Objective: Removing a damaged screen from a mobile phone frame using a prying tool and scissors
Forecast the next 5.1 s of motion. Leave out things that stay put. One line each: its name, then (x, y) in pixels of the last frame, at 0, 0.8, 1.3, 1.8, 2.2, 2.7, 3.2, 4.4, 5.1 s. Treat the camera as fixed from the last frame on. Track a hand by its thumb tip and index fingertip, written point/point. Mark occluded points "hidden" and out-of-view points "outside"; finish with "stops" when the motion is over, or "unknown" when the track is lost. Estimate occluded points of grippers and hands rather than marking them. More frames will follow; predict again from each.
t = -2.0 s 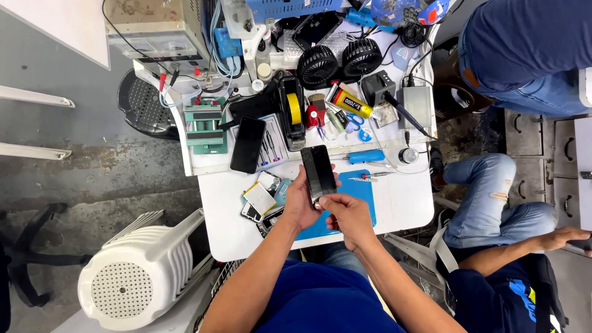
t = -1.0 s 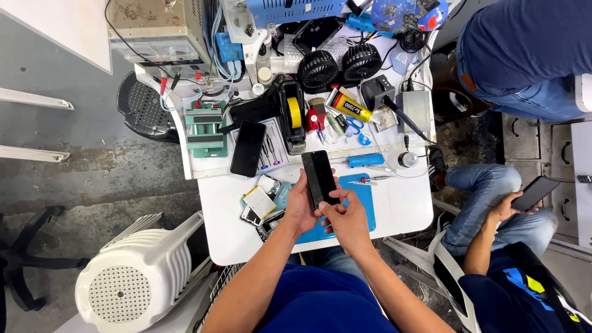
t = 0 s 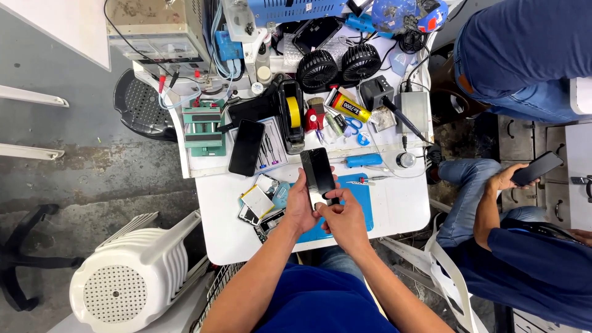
cracked phone screen: (318, 177) (318, 177) (316, 182) (313, 183) (312, 184) (311, 178) (311, 177) (303, 193) (287, 192)
left hand: (300, 166)/(332, 168) (297, 167)/(332, 168) (297, 171)/(323, 169) (293, 170)/(326, 171) (294, 171)/(326, 171) (293, 166)/(326, 166) (294, 166)/(326, 166) (287, 180)/(320, 183) (268, 182)/(298, 183)
right hand: (320, 206)/(326, 200) (316, 206)/(323, 202) (305, 156)/(325, 153) (311, 144)/(311, 144) (301, 130)/(296, 120) (291, 139)/(290, 106) (294, 136)/(288, 105) (305, 146)/(307, 146) (302, 139)/(300, 138)

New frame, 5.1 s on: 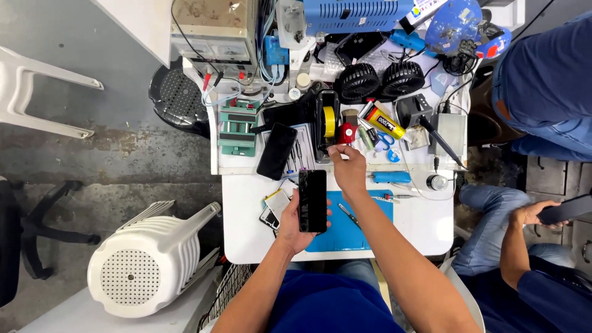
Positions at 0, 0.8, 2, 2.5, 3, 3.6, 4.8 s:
cracked phone screen: (313, 201) (331, 198) (336, 191) (337, 191) (336, 193) (334, 193) (331, 205)
left hand: (295, 188)/(324, 193) (313, 184)/(339, 189) (320, 177)/(339, 191) (322, 183)/(345, 190) (322, 180)/(347, 186) (319, 182)/(345, 186) (317, 190)/(342, 199)
right hand: (333, 149)/(331, 148) (343, 172)/(350, 165) (339, 184)/(348, 178) (338, 186)/(345, 184) (336, 164)/(353, 171) (338, 157)/(337, 166) (342, 166)/(333, 170)

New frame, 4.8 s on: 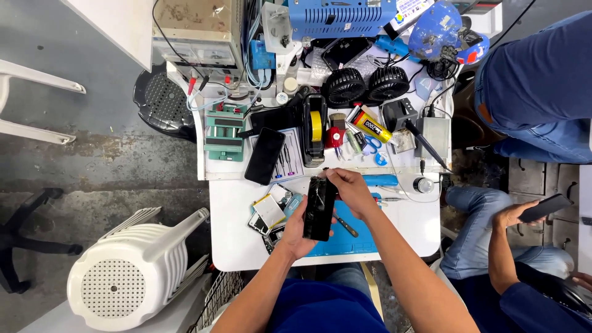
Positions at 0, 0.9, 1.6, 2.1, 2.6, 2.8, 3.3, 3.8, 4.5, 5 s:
cracked phone screen: (319, 209) (302, 205) (317, 194) (319, 195) (319, 195) (318, 197) (318, 197) (320, 200) (300, 205) (300, 202)
left hand: (305, 194)/(329, 203) (286, 194)/(312, 197) (300, 186)/(326, 184) (303, 186)/(328, 184) (302, 188)/(326, 189) (301, 188)/(327, 190) (302, 189)/(326, 189) (304, 193)/(327, 192) (283, 197)/(309, 197) (283, 195)/(307, 193)
right hand: (329, 170)/(321, 174) (323, 155)/(319, 156) (326, 176)/(323, 180) (328, 176)/(338, 175) (325, 180)/(337, 177) (319, 185)/(334, 176) (321, 165)/(320, 172) (321, 167)/(321, 172) (320, 155)/(321, 152) (325, 154)/(333, 148)

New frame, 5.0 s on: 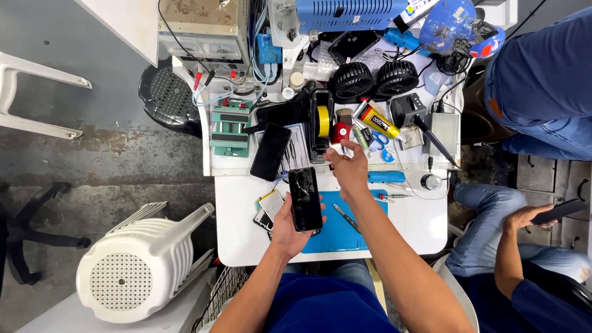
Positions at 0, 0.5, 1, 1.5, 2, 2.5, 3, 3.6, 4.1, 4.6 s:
cracked phone screen: (305, 199) (317, 195) stops
left hand: (288, 192)/(312, 190) (300, 188)/(324, 187) (302, 189)/(326, 189) (304, 191)/(325, 187) (304, 192)/(326, 188) (306, 190)/(328, 186) (305, 193)/(325, 189) (305, 190)/(326, 186) stops
right hand: (331, 151)/(338, 145) (333, 185)/(330, 186) (338, 188)/(335, 186) (334, 190)/(342, 184) (334, 190)/(342, 184) (333, 191)/(343, 184) (333, 190)/(343, 183) (332, 191)/(342, 183) (333, 160)/(335, 173) (334, 167)/(334, 167)

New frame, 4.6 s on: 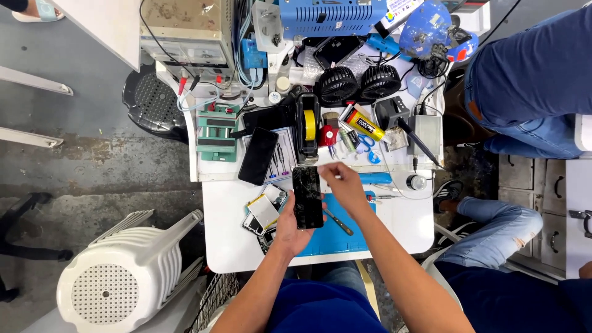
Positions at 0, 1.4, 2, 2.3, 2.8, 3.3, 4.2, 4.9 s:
cracked phone screen: (308, 197) (322, 235) (341, 250) (365, 238) (400, 250) (409, 261) (416, 263) (417, 263)
blue-handled scissors: (364, 142) hidden (382, 156) (418, 174) (507, 311) (516, 315) (526, 318) (526, 318)
left hand: (292, 190)/(315, 189) (307, 224)/(329, 226) (332, 253)/(336, 234) (372, 267)/(364, 239) (401, 280)/(404, 253) (414, 293)/(413, 266) (417, 294)/(425, 269) (418, 298)/(425, 269)
right hand: (322, 169)/(322, 169) (370, 148)/(370, 139) (373, 162)/(381, 156) (403, 170)/(401, 176) (470, 309)/(437, 280) (466, 309)/(435, 270) (474, 307)/(435, 274) (470, 317)/(439, 276)

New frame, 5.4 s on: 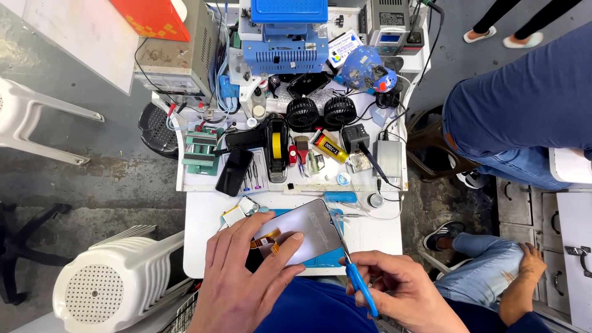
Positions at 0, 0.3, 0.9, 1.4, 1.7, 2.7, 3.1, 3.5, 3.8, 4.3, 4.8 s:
cracked phone screen: (296, 235) (295, 235) (295, 237) (297, 239) (297, 241) (294, 252) (277, 246) (293, 265) (294, 262) (259, 254) (245, 241)
blue-handled scissors: (352, 269) (352, 269) (351, 270) (349, 269) (348, 267) (349, 266) (336, 252) (334, 265) (332, 265) (331, 178) (319, 163)
left hand: (299, 265)/(296, 237) (299, 266)/(296, 238) (297, 268)/(297, 240) (297, 268)/(299, 241) (298, 269)/(300, 245) (287, 275)/(293, 257) (278, 269)/(264, 212) (284, 286)/(310, 242) (287, 278)/(308, 249) (252, 256)/(275, 242) (240, 257)/(262, 220)
right hand: (353, 288)/(340, 261) (355, 288)/(340, 263) (352, 291)/(340, 263) (353, 287)/(340, 264) (351, 284)/(338, 262) (358, 285)/(342, 265) (345, 266)/(331, 250) (350, 282)/(344, 261) (346, 281)/(344, 261) (335, 185)/(336, 182) (289, 219)/(276, 225)

